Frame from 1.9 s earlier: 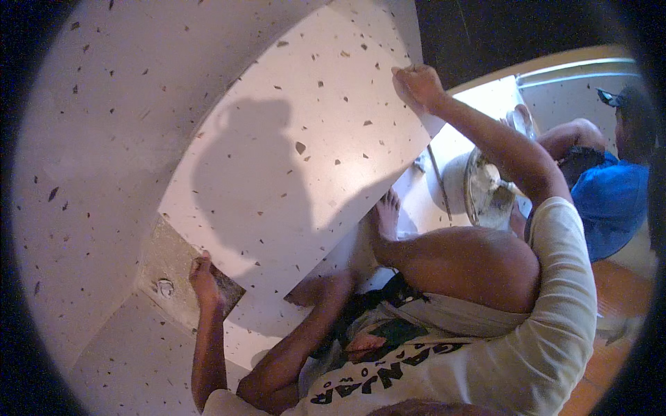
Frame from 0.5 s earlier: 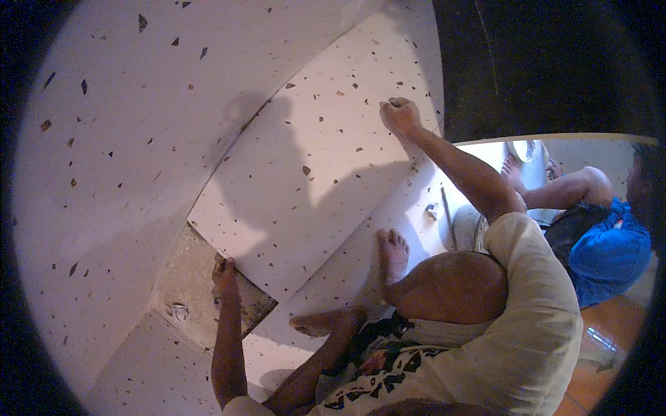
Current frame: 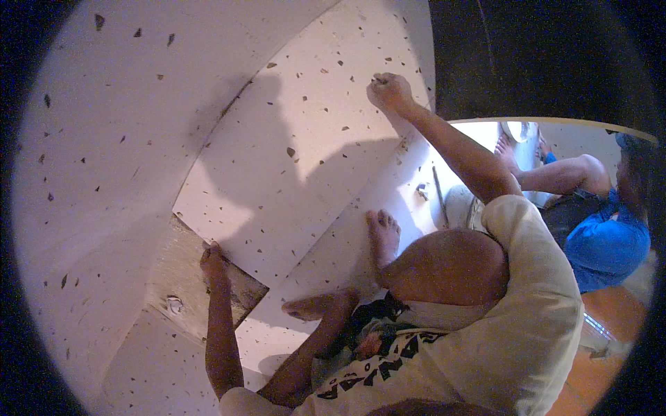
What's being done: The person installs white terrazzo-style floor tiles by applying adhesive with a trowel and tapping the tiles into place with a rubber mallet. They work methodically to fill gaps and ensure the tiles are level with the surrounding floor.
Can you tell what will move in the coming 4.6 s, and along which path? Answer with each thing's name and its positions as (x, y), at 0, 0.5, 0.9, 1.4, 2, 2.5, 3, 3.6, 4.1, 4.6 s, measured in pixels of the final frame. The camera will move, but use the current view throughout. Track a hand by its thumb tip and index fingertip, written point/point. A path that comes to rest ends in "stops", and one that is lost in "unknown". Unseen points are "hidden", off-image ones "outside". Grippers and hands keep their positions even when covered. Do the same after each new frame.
large white terrazzo tile: (284, 161) (285, 162) (287, 161) (284, 166) (288, 158) (290, 157) (280, 173) (276, 169) (286, 169) (328, 139)
left hand: (217, 243)/(219, 247) (212, 239)/(218, 247) (214, 236)/(220, 244) (215, 237)/(217, 247) (212, 236)/(214, 248) (217, 238)/(214, 245) (225, 242)/(220, 249) (227, 231)/(217, 242) (223, 225)/(203, 228) (323, 216)/(311, 199)
right hand: (371, 86)/(375, 82) (370, 86)/(371, 81) (379, 86)/(377, 80) (375, 86)/(373, 76) (342, 106)/(346, 81) (334, 110)/(340, 86) (254, 140)/(248, 105) (238, 160)/(222, 150) (312, 173)/(304, 152) (369, 227)/(366, 217)

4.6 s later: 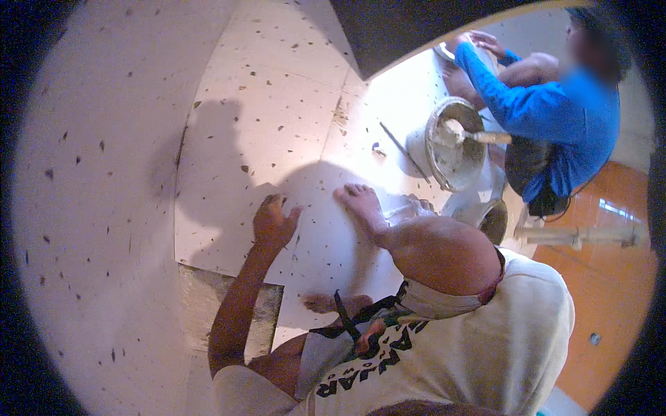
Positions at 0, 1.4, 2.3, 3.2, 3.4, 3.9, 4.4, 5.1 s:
rubber mallet with wooden handle: hidden (531, 286) (519, 274) (509, 277) (517, 266) (547, 282) (528, 207) (189, 184)
left hand: (297, 210)/(282, 200) (370, 172)/(361, 162) (413, 248)/(414, 234) (402, 226)/(405, 208) (399, 228)/(395, 210) (395, 192)/(372, 182) (216, 177)/(192, 170) (220, 187)/(186, 185)
right hand: (347, 201)/(341, 193) (407, 260)/(406, 254) (491, 279)/(495, 283) (487, 286)/(484, 287) (497, 274)/(495, 271) (521, 278)/(518, 276) (518, 229)/(520, 209) (226, 169)/(228, 156)

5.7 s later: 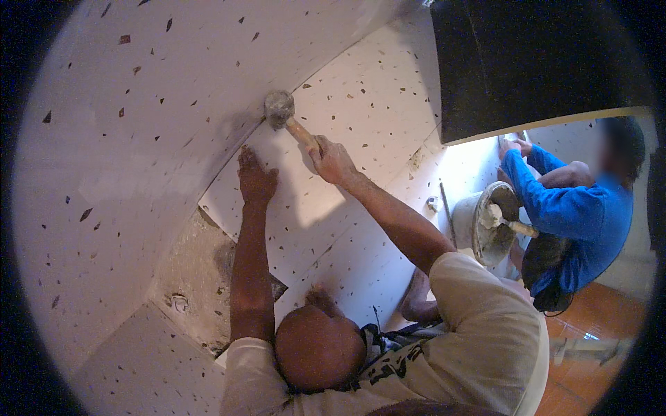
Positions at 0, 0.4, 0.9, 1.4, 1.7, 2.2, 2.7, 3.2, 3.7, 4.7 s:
rubber mallet with wooden handle: (292, 125) (298, 130) (362, 145) (360, 134) (332, 144) (280, 166) (386, 146) (392, 147) (396, 149) (404, 129)
left hand: (274, 170)/(249, 149) (274, 171)/(248, 150) (315, 181)/(284, 150) (320, 180)/(283, 147) (319, 199)/(283, 179) (318, 206)/(282, 186) (358, 212)/(331, 180) unknown
right hand: (308, 146)/(310, 141) (312, 150)/(316, 146) (388, 169)/(391, 159) (376, 155)/(382, 150) (352, 163)/(353, 152) (309, 183)/(296, 171) (399, 174)/(401, 170) (403, 171)/(409, 168) (406, 172)/(413, 168) (410, 158)/(414, 161)

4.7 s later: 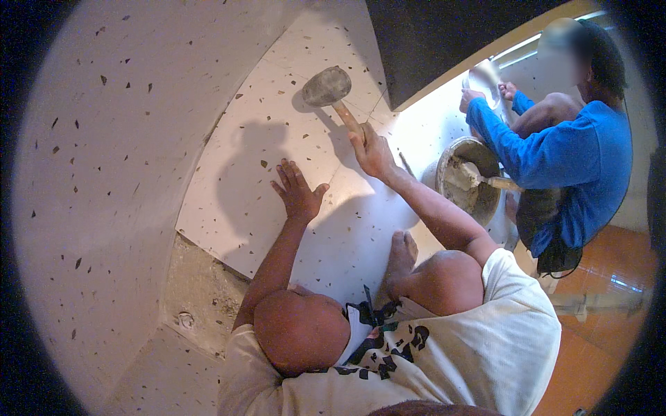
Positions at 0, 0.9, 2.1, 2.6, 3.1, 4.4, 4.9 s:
rubber mallet with wooden handle: (339, 107) (359, 112) (266, 192) (267, 226) (228, 198) (216, 172) (218, 164)
right hand: (352, 134)/(361, 136) (370, 141)/(378, 142) (293, 203)/(295, 186) (290, 226)/(286, 206) (253, 200)/(253, 182) (237, 178)/(243, 163) (236, 173)/(241, 159)

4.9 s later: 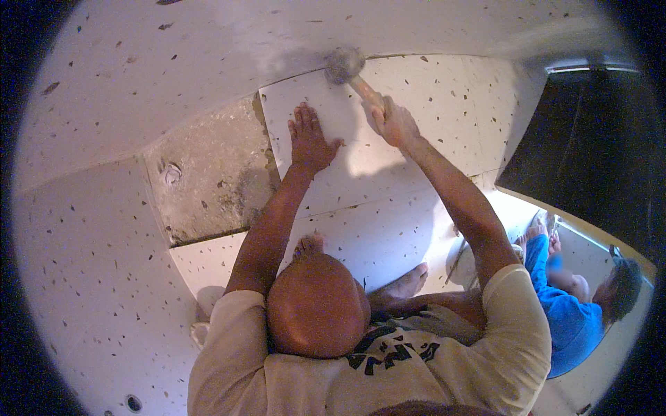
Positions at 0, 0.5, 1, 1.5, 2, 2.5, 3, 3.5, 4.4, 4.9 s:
rubber mallet with wooden handle: (358, 83) (373, 91) (382, 99) (395, 82) (380, 76) (399, 90) (429, 78) (448, 133) (467, 159) (470, 149)
left hand: (338, 136)/(307, 106) (336, 161)/(308, 119) unknown
right hand: (369, 108)/(377, 100) (380, 111)/(388, 108) (395, 120)/(404, 120) (402, 115)/(410, 116) (389, 104)/(401, 102) (407, 111)/(415, 109) (433, 106)/(440, 112) (451, 168)/(455, 168) (459, 185)/(464, 185) (462, 178)/(466, 181)

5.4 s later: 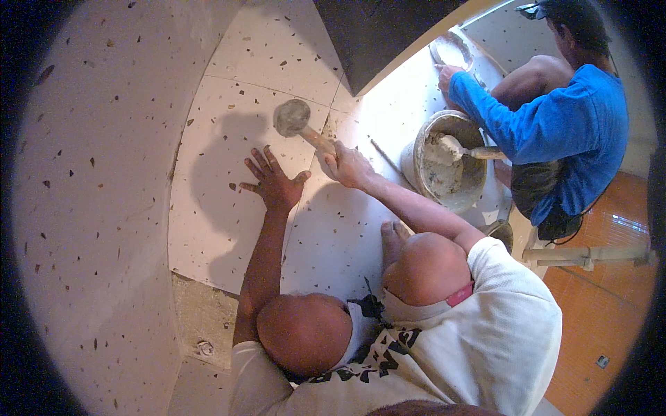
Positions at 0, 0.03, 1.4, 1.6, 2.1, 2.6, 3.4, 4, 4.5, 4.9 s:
rubber mallet with wooden handle: (307, 132) (307, 130) (335, 112) (336, 119) (326, 114) (317, 110) (288, 127) (276, 127) (234, 109) (216, 106)
left hand: (308, 173)/(263, 149) (308, 174)/(264, 150) (307, 129)/(287, 95) (308, 130)/(288, 95) (306, 132)/(286, 96) (282, 163)/(244, 134) (286, 162)/(245, 133) (281, 164)/(238, 136) (261, 161)/(211, 145) (261, 167)/(212, 150)
right hand: (323, 151)/(334, 142) (324, 153)/(335, 143) (345, 143)/(356, 142) (343, 146)/(353, 145) (340, 145)/(350, 143) (327, 142)/(336, 136) (302, 146)/(312, 134) (296, 144)/(305, 137) (249, 125)/(262, 113) (238, 121)/(249, 109)

